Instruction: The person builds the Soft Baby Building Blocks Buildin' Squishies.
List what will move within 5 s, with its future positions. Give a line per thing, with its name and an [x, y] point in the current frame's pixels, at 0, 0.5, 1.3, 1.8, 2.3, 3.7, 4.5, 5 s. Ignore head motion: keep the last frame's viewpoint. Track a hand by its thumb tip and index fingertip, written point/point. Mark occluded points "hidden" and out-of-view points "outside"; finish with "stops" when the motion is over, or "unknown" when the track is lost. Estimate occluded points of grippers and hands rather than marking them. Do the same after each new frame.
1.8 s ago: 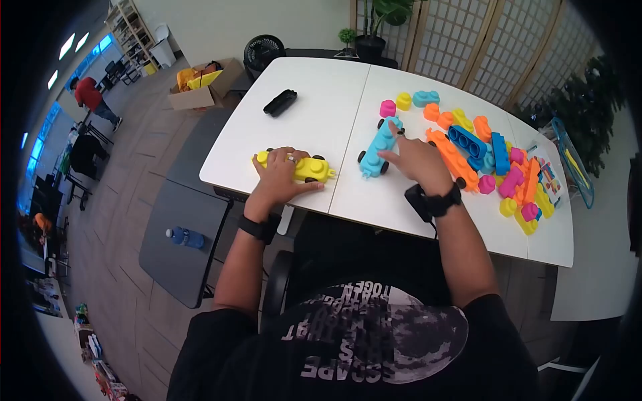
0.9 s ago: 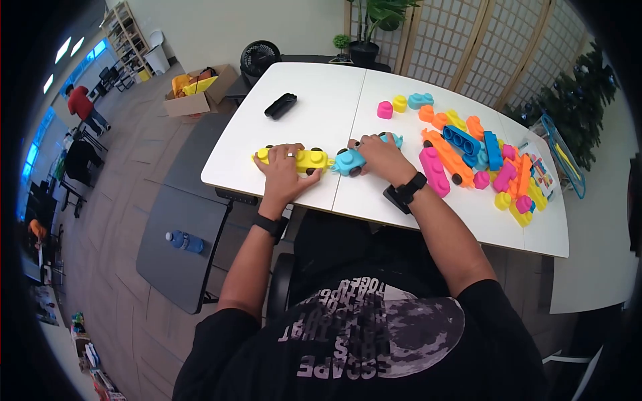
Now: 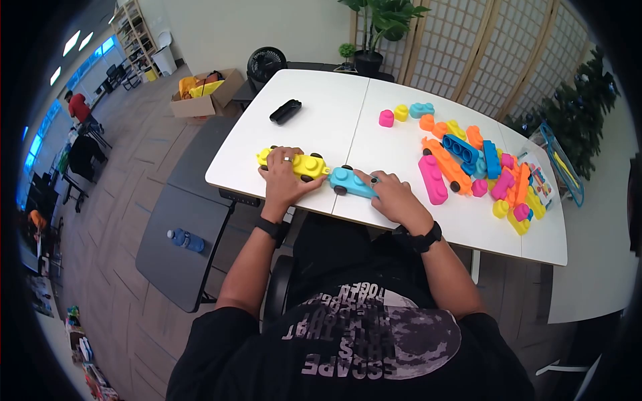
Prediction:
yellow wheeled base: [294, 162] [296, 163] [303, 165] [311, 167] [310, 162] [318, 170] [321, 176] [330, 177]
light blue wheeled base: [361, 184] [371, 186] [406, 172] stops
small pink block: [386, 118] [386, 118] [386, 118] [385, 117] [320, 120] [301, 161] stops
long pink three-stud block: [432, 179] [432, 179] [432, 179] [432, 179] hidden [340, 153] [331, 165] [342, 171]
left hand: [321, 179]/[299, 155] [325, 182]/[307, 159] [323, 179]/[307, 156] [301, 162]/[285, 144] [305, 176]/[279, 147] [296, 174]/[284, 146] [296, 165]/[292, 152] [303, 170]/[296, 155]
right hand: [379, 201]/[358, 171] [381, 203]/[362, 172] [420, 179]/[429, 160] [390, 115]/[385, 102] [313, 123]/[315, 109] [350, 161]/[354, 144] [347, 174]/[336, 148] [347, 164]/[347, 133]

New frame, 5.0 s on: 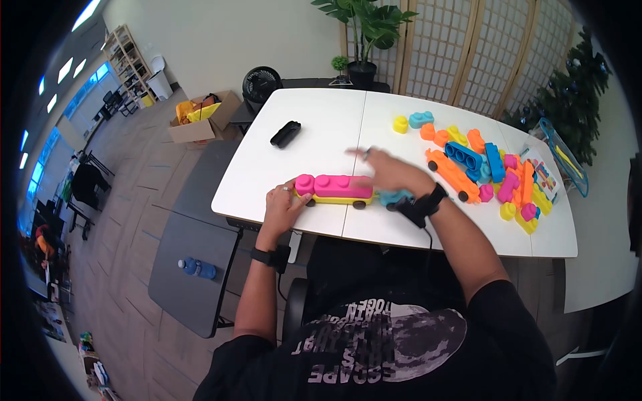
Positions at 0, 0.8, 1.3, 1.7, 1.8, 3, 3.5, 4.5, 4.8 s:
yellow wheeled base: [337, 199] [334, 200] [335, 199] [335, 199] [338, 200] [353, 204] stops
small yellow block: [400, 124] [338, 143] [326, 174] [340, 178] stops
yellow two-stud block: [457, 136] [457, 136] [457, 136] [457, 136] [457, 136] [455, 135] [458, 134] [369, 184] [369, 184]
left hand: [310, 195]/[301, 179] [317, 204]/[302, 179] [320, 204]/[305, 178] [317, 202]/[305, 181] [318, 203]/[307, 186] [332, 205]/[315, 183] stops
right hand: [354, 185]/[350, 153] [343, 148]/[336, 132] [330, 186]/[322, 164] [367, 206]/[360, 168] [392, 205]/[389, 168] [454, 133]/[458, 121] [463, 135]/[460, 121] [380, 182]/[379, 179] [377, 180]/[380, 180]

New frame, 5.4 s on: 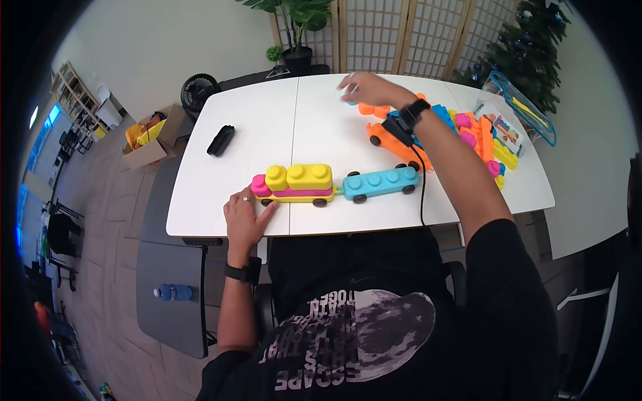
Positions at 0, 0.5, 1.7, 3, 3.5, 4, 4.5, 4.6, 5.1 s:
small orange block: [366, 108] [365, 106] [292, 169] [293, 167] [293, 167] [290, 166] [280, 166] [278, 167] [270, 170]
small orange block: [381, 111] [381, 111] [381, 111] [312, 164] [319, 166] [323, 163] [309, 163] [308, 163] [296, 169]
left hand: [276, 204]/[255, 186] [275, 204]/[254, 186] [275, 204]/[254, 187] [274, 204]/[254, 186] [265, 178]/[231, 141] [306, 177]/[301, 157] [297, 178]/[291, 154] [297, 179]/[292, 153] [289, 184]/[283, 155]
right hand: [344, 101]/[340, 88] [369, 114]/[366, 98] [296, 188]/[291, 159] [318, 175]/[314, 149] [320, 183]/[318, 150] [318, 185]/[324, 159] [307, 183]/[309, 157] [307, 182]/[308, 154] [407, 159]/[410, 146]

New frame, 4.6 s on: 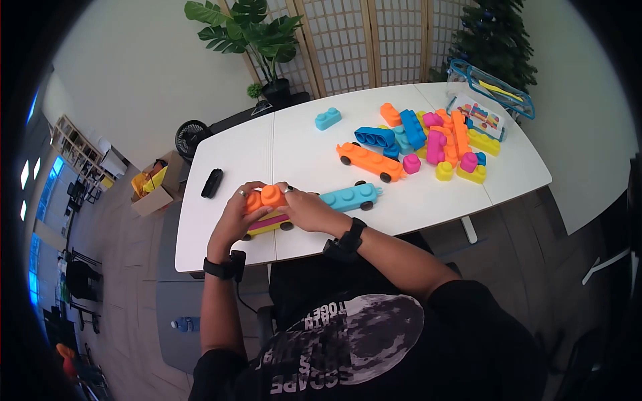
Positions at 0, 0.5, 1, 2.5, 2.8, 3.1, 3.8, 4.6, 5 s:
yellow wheeled base: [266, 229] [262, 230] [244, 232] stops
light blue wheeled base: [346, 197] [346, 197] [346, 197] [318, 207] [315, 212] stops
orange wheeled base: [370, 161] [368, 159] [379, 172] [396, 196] [394, 196] [391, 195] [384, 196] stops
small orange block: [253, 202] [246, 205] hidden [230, 208] stops
small orange block: [271, 195] [262, 200] [248, 203] stops
long orange four-stud block: [460, 133] [460, 133] [460, 133] [460, 133] [460, 133] [460, 133] [461, 132] [466, 94] [314, 194]
left hand: [270, 210]/[263, 187] [263, 215]/[255, 190] [278, 211]/[257, 170] [352, 220]/[339, 187] [329, 225]/[318, 186] [303, 255]/[289, 216] [311, 268]/[285, 221] stops
right hand: [280, 211]/[279, 185] [376, 172]/[378, 158] [402, 192]/[389, 168] [412, 210]/[394, 180] [409, 209]/[391, 180] [407, 208]/[389, 179] [458, 121]/[469, 117] [466, 111]/[475, 101] [328, 202]/[311, 186]

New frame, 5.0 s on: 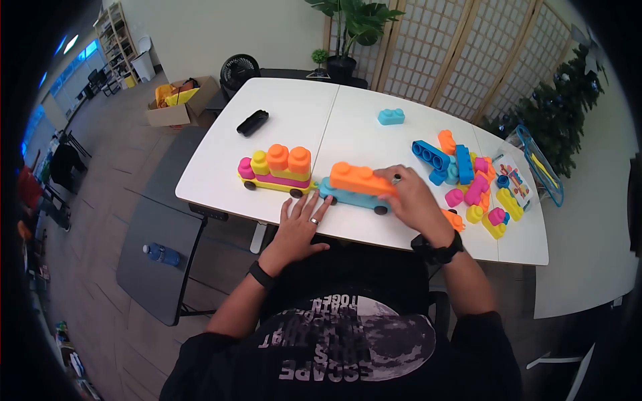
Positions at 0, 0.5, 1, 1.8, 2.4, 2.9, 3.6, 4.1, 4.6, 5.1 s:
long orange four-stud block: [363, 180] [354, 183] [351, 186] [357, 190] stops
small dark blue block: hidden hidden hidden [506, 218] [525, 185] [337, 169] [333, 174] stops
long yellow three-stud block: [510, 204] [510, 204] [510, 204] [510, 204] [510, 204] [510, 204] [510, 204] [509, 203] [513, 211] [453, 170]
right hand: [383, 196]/[376, 174] [370, 195]/[361, 171] [367, 201]/[358, 175] [507, 226]/[509, 211] [529, 189]/[533, 180] [340, 167]/[339, 157] [421, 176]/[427, 167] [518, 217]/[527, 203] [521, 223]/[525, 217] [475, 188]/[477, 174]

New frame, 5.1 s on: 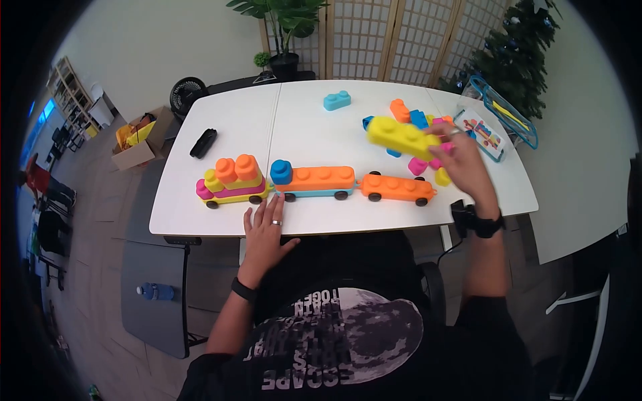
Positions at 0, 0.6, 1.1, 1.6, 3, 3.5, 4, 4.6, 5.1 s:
long yellow three-stud block: [403, 137] [319, 169] [324, 172] stops
pink two-stud block: [440, 151] [440, 151] [440, 151] [445, 136] [289, 161] stops
pink two-stud block: [441, 125] [441, 125] [441, 125] [441, 125] [441, 125] [442, 126] [444, 77] [329, 158] [329, 161]
right hand: [429, 150]/[428, 135] [343, 172]/[324, 154] [370, 142]/[368, 117] [437, 147]/[454, 134] [337, 139]/[337, 106] [444, 134]/[439, 118] [446, 71]/[435, 69] [328, 167]/[313, 137] [333, 178]/[316, 144]

